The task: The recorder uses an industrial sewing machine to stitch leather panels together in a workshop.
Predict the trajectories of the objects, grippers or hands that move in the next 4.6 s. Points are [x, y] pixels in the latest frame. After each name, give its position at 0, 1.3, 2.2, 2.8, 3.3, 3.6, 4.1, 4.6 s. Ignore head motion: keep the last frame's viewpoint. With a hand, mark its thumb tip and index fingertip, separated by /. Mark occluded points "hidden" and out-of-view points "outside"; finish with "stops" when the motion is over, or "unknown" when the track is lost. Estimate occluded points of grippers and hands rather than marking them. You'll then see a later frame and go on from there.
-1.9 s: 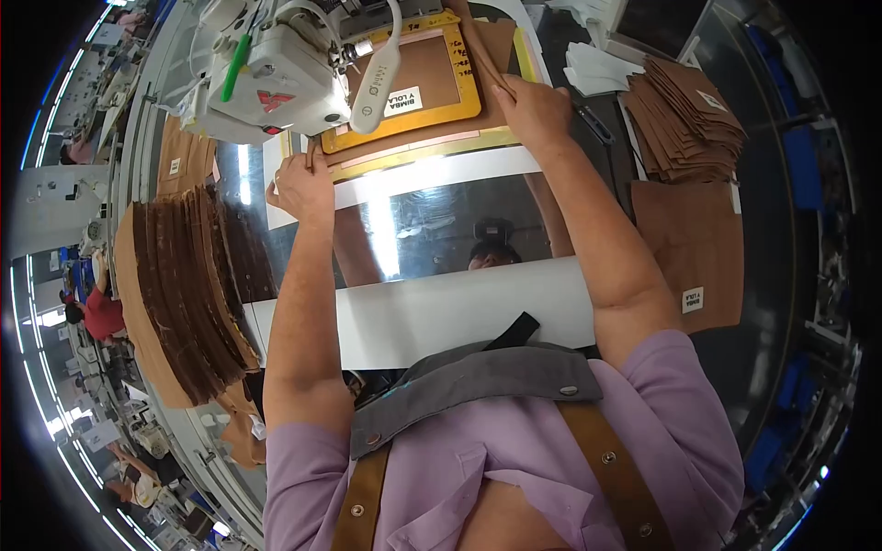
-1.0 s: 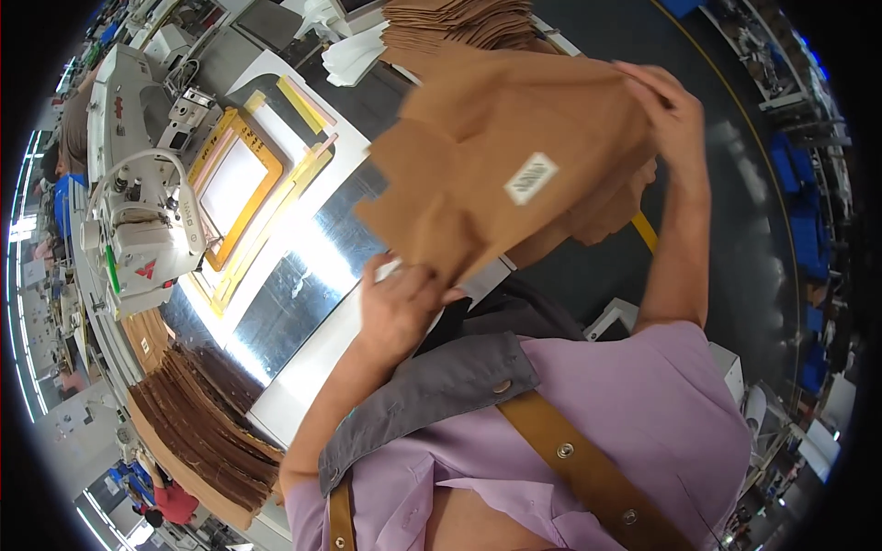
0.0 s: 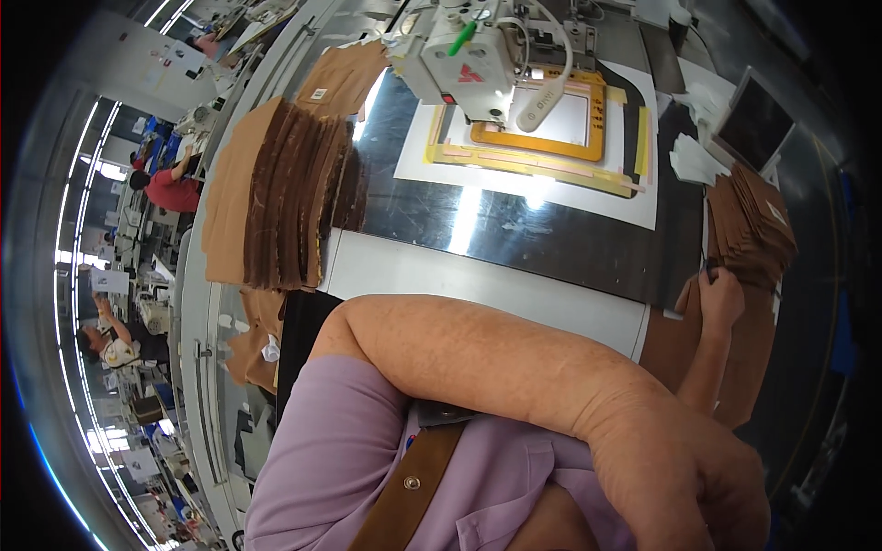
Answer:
thin white strip: hidden [684, 160] [656, 181] [547, 179] [542, 182] hidden hidden hidden
dark thread snips: [710, 269] [695, 226] stops
left hand: outside [538, 222]/[536, 235] [583, 203]/[603, 163] [502, 174]/[506, 165] [513, 190]/[495, 150] [520, 184]/[492, 148] [522, 182]/[499, 150] [525, 183]/[502, 149]
right hand: [705, 275]/[715, 278] [698, 162]/[697, 164] [607, 184]/[611, 184] [570, 218]/[586, 185] [564, 202]/[585, 171] [561, 197]/[587, 167] [553, 192]/[583, 151] [556, 188]/[591, 154]

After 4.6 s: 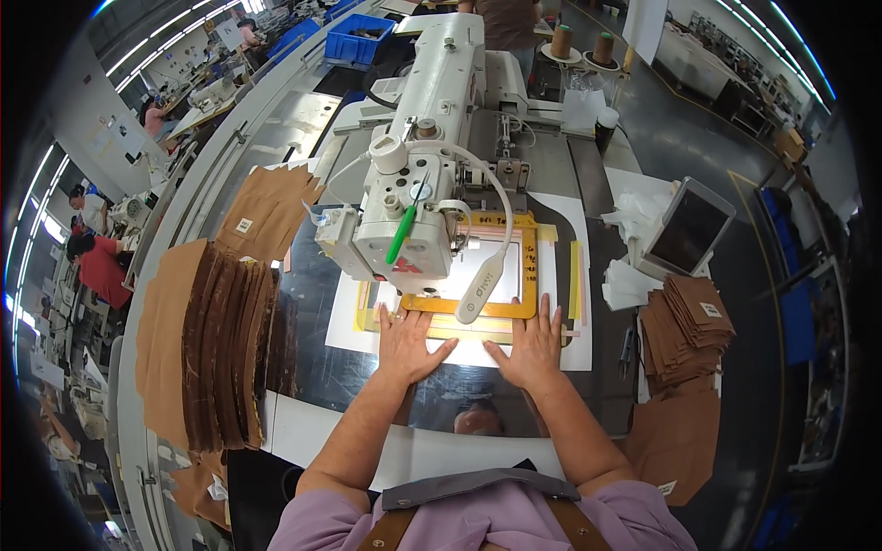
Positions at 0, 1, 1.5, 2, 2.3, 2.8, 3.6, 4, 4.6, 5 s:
large plain brown panel: [163, 342] [169, 319] [169, 317] [292, 380] [458, 424] [500, 416] [487, 443] [500, 439] [483, 407] [482, 408]
left hand: [455, 343]/[430, 307] [172, 325]/[163, 327] [169, 342]/[165, 342] [299, 410]/[296, 408] [455, 451]/[458, 433] [433, 408]/[415, 388] [436, 421]/[439, 395] [470, 430]/[469, 384] [426, 355]/[410, 310] [412, 338]/[403, 328]
right hand: [487, 344]/[519, 301] [528, 403]/[541, 368] [518, 406]/[532, 373] [493, 398]/[478, 387] [486, 397]/[481, 382] [601, 424]/[607, 414] [519, 400]/[518, 390] [537, 416]/[535, 394] [547, 335]/[541, 321] [542, 343]/[551, 334]

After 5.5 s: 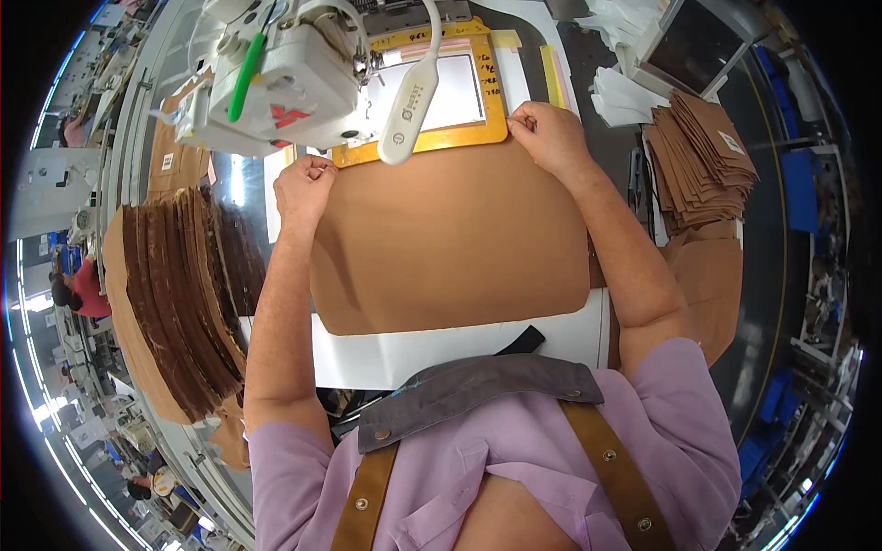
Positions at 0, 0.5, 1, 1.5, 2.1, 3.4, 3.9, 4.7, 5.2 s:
large plain brown panel: [449, 234] [444, 148] [438, 120] [444, 99] [443, 100] [406, 115] [437, 103] [430, 108] [436, 103]
left hand: [332, 169]/[324, 170] [295, 127]/[288, 121] [272, 151]/[266, 148] [327, 201]/[301, 172] [337, 201]/[311, 165] [347, 206]/[314, 173] [336, 207]/[314, 176] [334, 204]/[313, 173] [325, 210]/[305, 183]
right hand: [509, 123]/[517, 127] [486, 47]/[495, 49] outside [534, 155]/[548, 117] [539, 155]/[544, 118] [552, 183]/[550, 145] [548, 180]/[550, 147] [551, 176]/[549, 146] [546, 178]/[546, 153]

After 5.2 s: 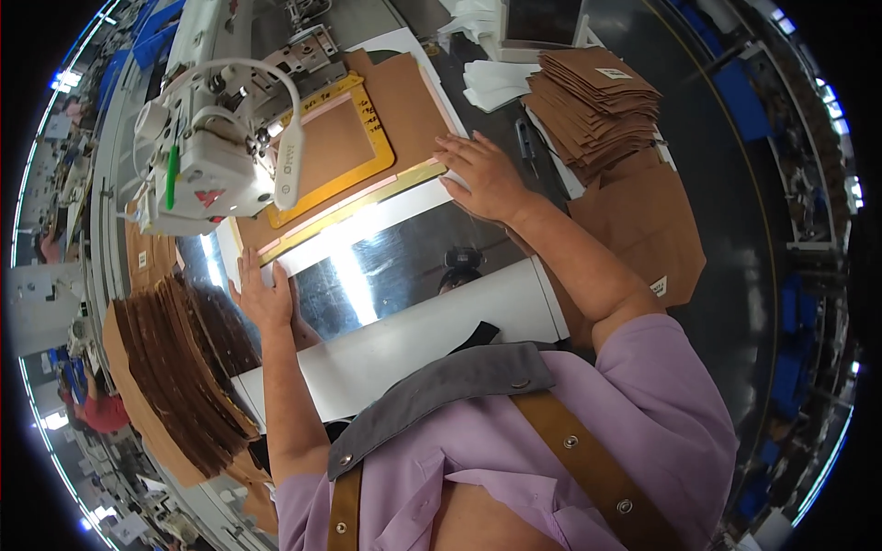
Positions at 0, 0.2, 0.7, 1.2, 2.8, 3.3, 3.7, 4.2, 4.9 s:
large plain brown panel: [335, 149] [342, 146] [360, 148] [351, 163] stops
small brown pocket piece with white label: [599, 72] [599, 72] [601, 67] [413, 164] [335, 150] [338, 152] [332, 151] [333, 161] [324, 162]
left hand: [277, 267]/[256, 248] [274, 264]/[252, 249] [293, 259]/[274, 248] [377, 232]/[380, 217] [321, 203]/[332, 206] [324, 214]/[306, 195] [319, 221]/[303, 199] [307, 230]/[300, 222] [276, 154]/[275, 144]
right hand: [445, 179]/[438, 156] [475, 151]/[471, 131] [615, 75]/[620, 74] [429, 212]/[433, 207] [299, 122]/[292, 121] [296, 119]/[294, 121] [294, 122]/[290, 121] [289, 138]/[285, 132] [288, 140]/[288, 141]

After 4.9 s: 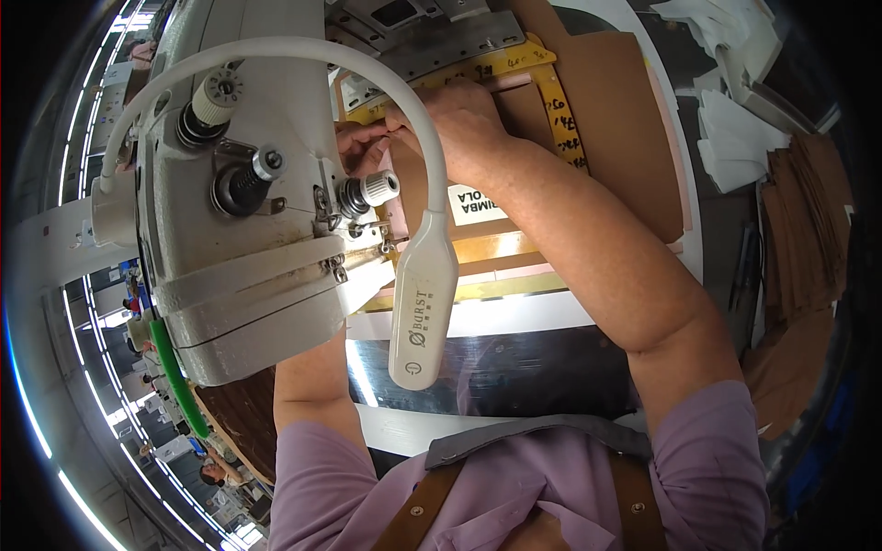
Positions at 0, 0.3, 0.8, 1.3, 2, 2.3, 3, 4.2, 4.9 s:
large plain brown panel: [503, 165] [503, 165] [503, 165] [503, 165] [503, 165] [503, 165] [483, 154] stops
small brown pocket piece with white label: [462, 172] [459, 175] [458, 174] [465, 177] [468, 180] [474, 165] [476, 161] [479, 162] [489, 153]
left hand: [386, 140]/[384, 125] [385, 140]/[381, 127] [387, 135]/[379, 131] [391, 135]/[376, 129] [390, 281]/[384, 270] [465, 292]/[424, 249] [473, 266]/[429, 223] [515, 280]/[460, 227] [522, 283]/[482, 234]
right hand: [405, 131]/[406, 129] [407, 130]/[405, 129] [409, 131]/[401, 124] [421, 136]/[407, 128] [422, 162]/[413, 146] [426, 177]/[423, 137] [439, 184]/[430, 125] [441, 184]/[425, 132] [430, 181]/[414, 126]

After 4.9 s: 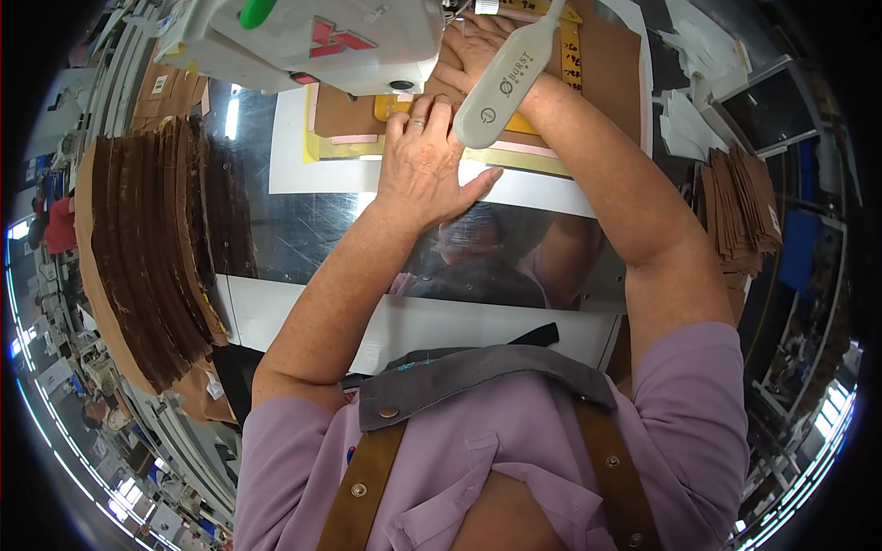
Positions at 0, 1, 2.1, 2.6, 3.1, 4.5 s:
large plain brown panel: [475, 80] [465, 74] [467, 122] [470, 148] stops
small brown pocket piece with white label: [489, 69] [481, 62] [476, 110] [477, 138] [480, 145] [477, 151]
left hand: [492, 173]/[472, 119] [489, 163]/[468, 116] [487, 229]/[455, 161] [481, 264]/[450, 195] [462, 246]/[447, 198] [495, 165]/[498, 158]
right hand: [430, 72]/[434, 27] [437, 65]/[438, 32] [434, 98]/[436, 65] [438, 133]/[435, 100] [436, 148]/[427, 102] [558, 133]/[565, 124]

